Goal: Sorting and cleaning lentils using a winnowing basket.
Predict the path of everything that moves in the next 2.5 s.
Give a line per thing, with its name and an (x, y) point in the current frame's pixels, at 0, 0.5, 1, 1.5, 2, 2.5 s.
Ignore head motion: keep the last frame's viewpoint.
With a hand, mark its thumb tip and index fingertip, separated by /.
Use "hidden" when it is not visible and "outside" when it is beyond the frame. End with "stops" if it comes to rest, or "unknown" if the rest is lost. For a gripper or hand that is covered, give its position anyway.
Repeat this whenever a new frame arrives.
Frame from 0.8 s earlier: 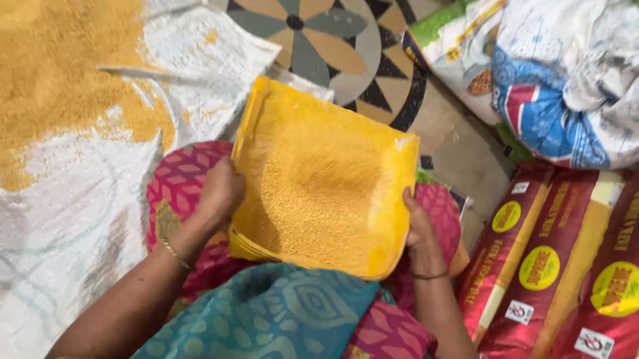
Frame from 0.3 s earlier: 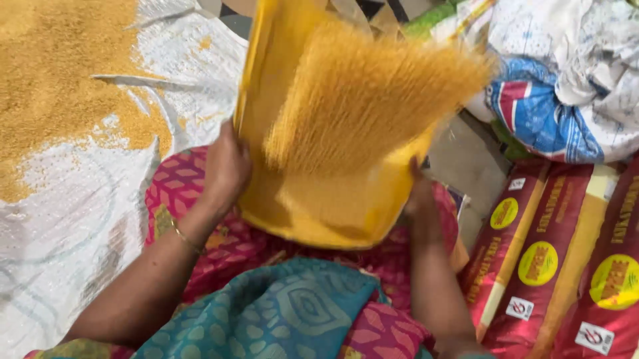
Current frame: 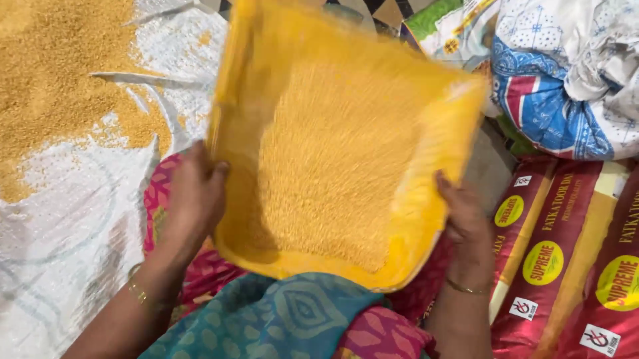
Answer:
yellow winnowing basket: (339, 155) (319, 182) (326, 165) (336, 140) (384, 76) (333, 151)
batch of yellow lentils: (334, 168) (315, 198) (343, 133) (342, 153) (379, 86) (330, 171)
left hand: (222, 165)/(211, 161) (227, 173)/(221, 168) (230, 163)/(219, 142) (230, 163)/(218, 152) (214, 89)/(192, 64) (224, 167)/(215, 161)
right hand: (443, 174)/(433, 168) (408, 180)/(388, 177) (413, 169)/(401, 159) (427, 174)/(413, 167) (519, 122)/(509, 108) (434, 168)/(415, 161)

